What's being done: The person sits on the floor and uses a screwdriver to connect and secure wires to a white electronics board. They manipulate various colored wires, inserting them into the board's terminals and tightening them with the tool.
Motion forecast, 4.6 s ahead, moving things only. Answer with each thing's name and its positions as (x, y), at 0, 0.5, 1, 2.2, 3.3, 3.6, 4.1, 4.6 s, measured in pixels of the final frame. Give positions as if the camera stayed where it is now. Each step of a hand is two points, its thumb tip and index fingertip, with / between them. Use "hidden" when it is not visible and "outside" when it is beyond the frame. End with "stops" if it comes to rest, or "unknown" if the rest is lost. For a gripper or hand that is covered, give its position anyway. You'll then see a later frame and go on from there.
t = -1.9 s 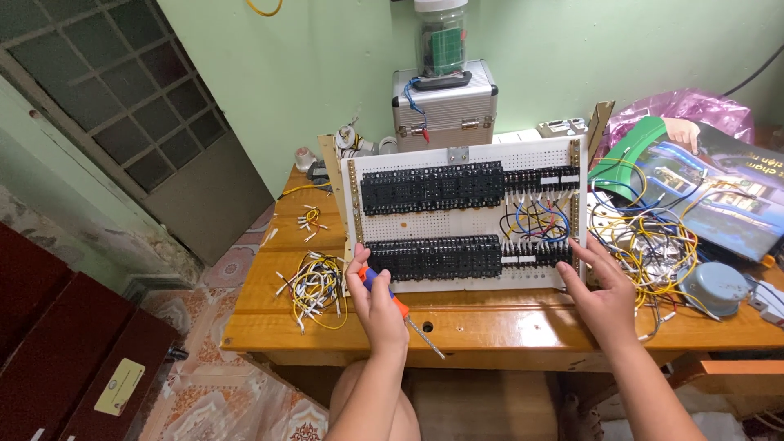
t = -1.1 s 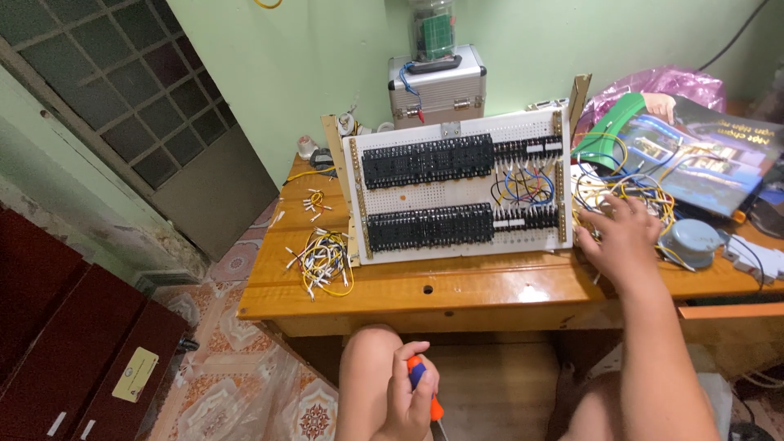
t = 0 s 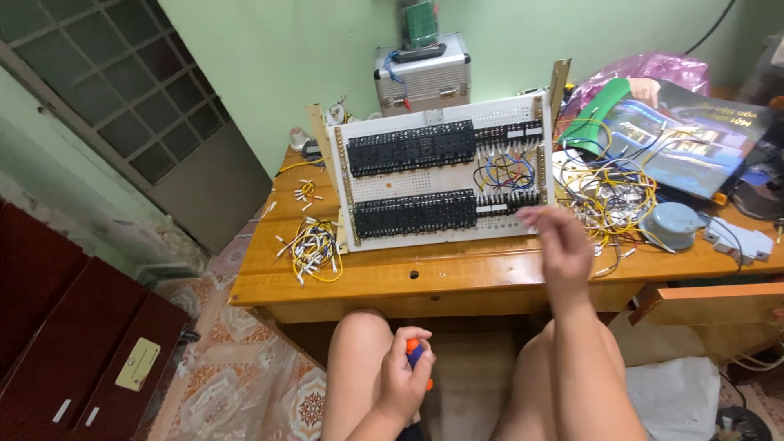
orange and blue screwdriver: (420, 366) (417, 374) (413, 373) (421, 396) (404, 389) (391, 273) (404, 123) (379, 139)
short yellow wire with white ends: (539, 218) (449, 341) (445, 353) (464, 341) (456, 329) (437, 201) (438, 67) (442, 78)
left hand: (427, 353)/(427, 340) (441, 355)/(443, 340) (429, 338)/(436, 336) (449, 372)/(452, 365) (426, 373)/(424, 357) (412, 257)/(404, 243) (425, 112)/(419, 68) (396, 137)/(395, 88)
right hand: (543, 222)/(533, 227) (454, 381)/(443, 384) (456, 362)/(448, 368) (489, 352)/(474, 346) (460, 368)/(456, 349) (442, 254)/(440, 240) (437, 111)/(421, 108) (424, 118)/(419, 121)

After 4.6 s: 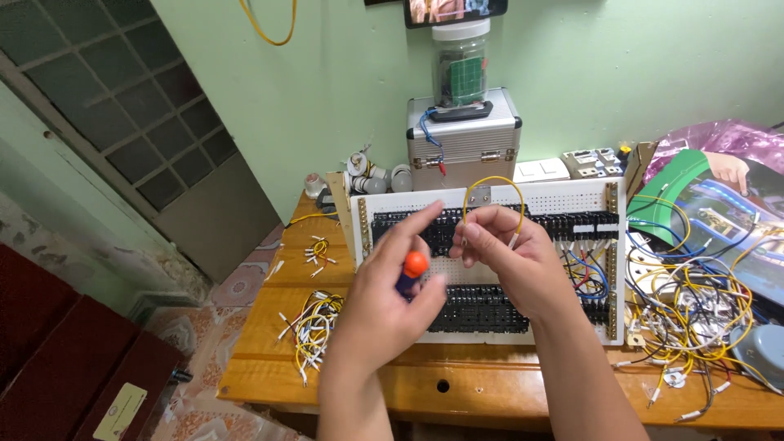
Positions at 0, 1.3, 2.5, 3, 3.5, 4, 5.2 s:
orange and blue screwdriver: (412, 274) (335, 278) (366, 234) (352, 235) (397, 257) (427, 263) (312, 254)
short yellow wire with white ends: (495, 179) (421, 164) (401, 163) (398, 182) (471, 227) (503, 220) (397, 170)
left hand: (435, 272)/(437, 205) (332, 286)/(296, 268) (386, 218)/(389, 215) (376, 226)/(379, 210) (426, 257)/(431, 223) (465, 263)/(470, 222) (317, 251)/(283, 266)
right hand: (468, 228)/(460, 229) (410, 183)/(414, 180) (421, 174)/(424, 158) (406, 184)/(406, 161) (451, 229)/(448, 227) (462, 250)/(469, 225) (385, 199)/(383, 178)

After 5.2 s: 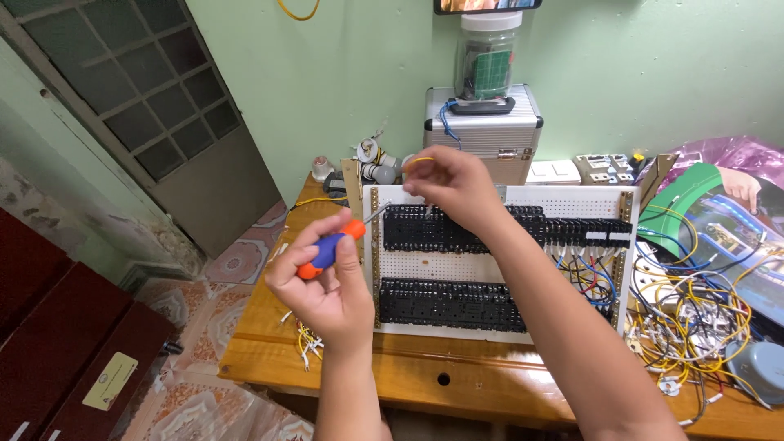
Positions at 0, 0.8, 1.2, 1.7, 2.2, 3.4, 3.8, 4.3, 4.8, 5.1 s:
orange and blue screwdriver: (342, 239) (360, 238) (375, 227) (371, 231) (371, 233) (376, 234) (372, 244) stops
short yellow wire with white ends: (423, 159) (418, 171) (417, 172) (418, 171) (415, 170) (406, 182) stops
left hand: (347, 237)/(312, 249) (370, 236)/(353, 245) (379, 244)/(373, 204) (377, 235)/(360, 207) (385, 232)/(361, 208) (381, 253)/(358, 234) (381, 256)/(344, 253) (380, 256)/(354, 253) (384, 258)/(373, 257) (380, 259)/(363, 251)
right hand: (408, 188)/(408, 166) (395, 196)/(393, 181) (397, 196)/(392, 182) (396, 193)/(392, 180) (396, 195)/(391, 180) (394, 198)/(392, 192) stops

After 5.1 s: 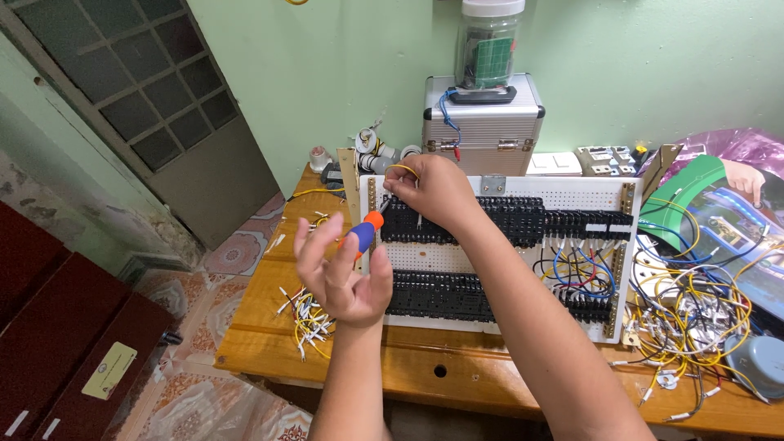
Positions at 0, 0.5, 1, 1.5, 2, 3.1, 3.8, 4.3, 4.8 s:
orange and blue screwdriver: (368, 229) (362, 230) (362, 227) (363, 227) (383, 228) (446, 229) (454, 235) (447, 229) (440, 229)
short yellow wire with white ends: (407, 168) (405, 167) (413, 167) (423, 217) (415, 157) stops
left hand: (373, 247)/(356, 239) (369, 241)/(359, 242) (365, 246)/(344, 224) (369, 241)/(355, 219) (390, 240)/(366, 210) (477, 243)/(466, 226) (469, 256)/(459, 217) (462, 249)/(446, 219) (456, 248)/(428, 202)
right hand: (389, 185)/(389, 181) (390, 186)/(390, 181) (398, 180)/(396, 171) (468, 252)/(464, 251) (445, 177)/(445, 168) (446, 186)/(442, 176) stops

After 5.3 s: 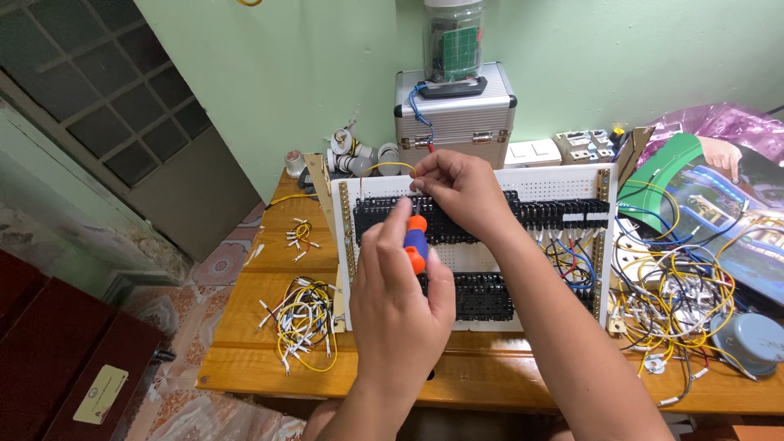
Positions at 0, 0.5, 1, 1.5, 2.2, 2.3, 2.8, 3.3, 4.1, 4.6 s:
orange and blue screwdriver: (415, 238) (410, 238) (408, 236) (407, 238) (413, 230) (415, 222) (419, 234) (422, 237) (414, 239) (405, 246)
left hand: (432, 249)/(401, 203) (417, 260)/(412, 214) (417, 241)/(408, 210) (419, 247)/(401, 205) (422, 241)/(407, 215) (420, 241)/(426, 222) (426, 270)/(437, 254) (420, 271)/(432, 251) (419, 262)/(416, 247) (412, 261)/(409, 236)

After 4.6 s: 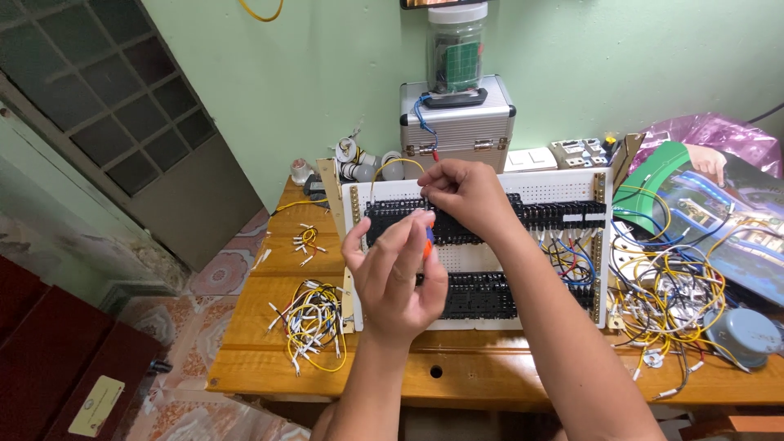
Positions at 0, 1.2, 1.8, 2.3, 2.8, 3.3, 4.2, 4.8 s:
orange and blue screwdriver: (426, 236) (429, 233) (437, 230) (422, 241) (426, 239) (417, 298) (378, 299) (459, 288)
left hand: (430, 252)/(433, 224) (439, 253)/(445, 216) (438, 251)/(437, 218) (440, 245)/(444, 217) (444, 251)/(452, 230) (395, 310)/(379, 296) (357, 287)/(360, 264) (496, 279)/(486, 249)
right hand: (429, 194)/(422, 185) (430, 197)/(425, 187) (432, 196)/(426, 188) (431, 196)/(426, 190) (465, 190)/(461, 175) (689, 241)/(701, 254) (664, 277)/(665, 286) (614, 232)/(598, 228)

